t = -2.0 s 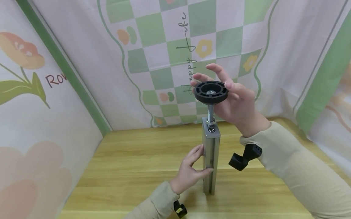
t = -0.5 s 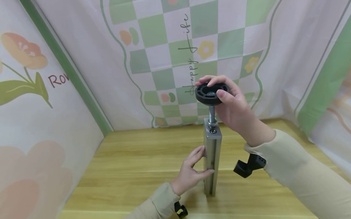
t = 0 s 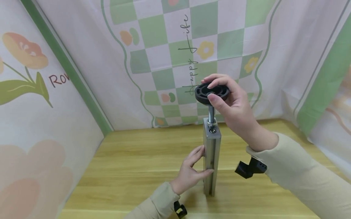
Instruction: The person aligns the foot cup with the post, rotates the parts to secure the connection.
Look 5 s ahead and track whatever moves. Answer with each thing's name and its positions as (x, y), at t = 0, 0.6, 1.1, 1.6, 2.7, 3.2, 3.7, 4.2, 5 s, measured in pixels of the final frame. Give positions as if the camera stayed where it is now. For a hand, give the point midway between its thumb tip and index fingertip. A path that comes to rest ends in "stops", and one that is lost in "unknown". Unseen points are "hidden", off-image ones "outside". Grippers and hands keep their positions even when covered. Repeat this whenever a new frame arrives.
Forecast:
right hand: (214, 92) (212, 94) (217, 82) (216, 83) (215, 85) (215, 87) (212, 90) (209, 91) (223, 74)

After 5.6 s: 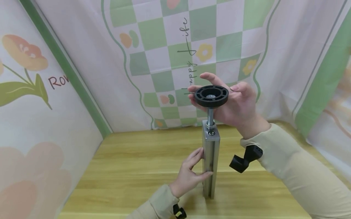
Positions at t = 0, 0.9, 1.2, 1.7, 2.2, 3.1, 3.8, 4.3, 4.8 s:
right hand: (224, 84) (223, 91) (221, 92) (220, 89) (219, 90) (213, 93) (218, 75) (221, 84) (218, 84)

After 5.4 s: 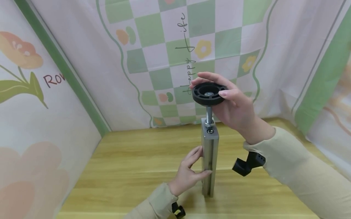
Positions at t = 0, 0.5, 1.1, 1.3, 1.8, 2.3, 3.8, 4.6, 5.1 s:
right hand: (214, 85) (211, 89) (207, 88) (207, 87) (215, 76) (215, 81) (215, 90) (210, 91) (219, 80)

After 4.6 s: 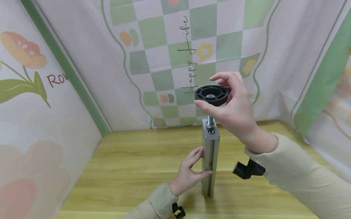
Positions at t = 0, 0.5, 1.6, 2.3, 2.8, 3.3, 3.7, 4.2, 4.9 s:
right hand: (211, 92) (220, 82) (223, 86) (218, 90) (214, 93) (215, 88) (221, 79) (216, 81) (219, 87)

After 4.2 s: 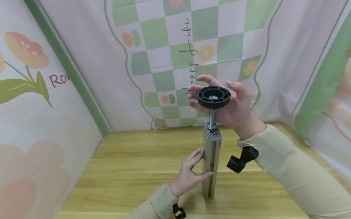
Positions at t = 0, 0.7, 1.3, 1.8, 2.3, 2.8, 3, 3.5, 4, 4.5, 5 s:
right hand: (219, 83) (221, 89) (220, 89) (217, 93) (213, 92) (221, 85) (223, 80) (219, 85) (222, 88) (223, 89) (218, 90)

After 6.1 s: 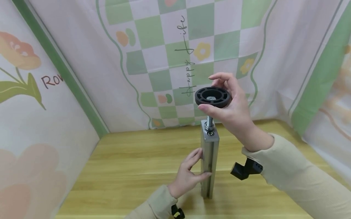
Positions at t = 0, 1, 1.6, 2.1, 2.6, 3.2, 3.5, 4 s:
right hand: (211, 92) (219, 88) (218, 91) (217, 90) (211, 93) (210, 91) (217, 82) (217, 89)

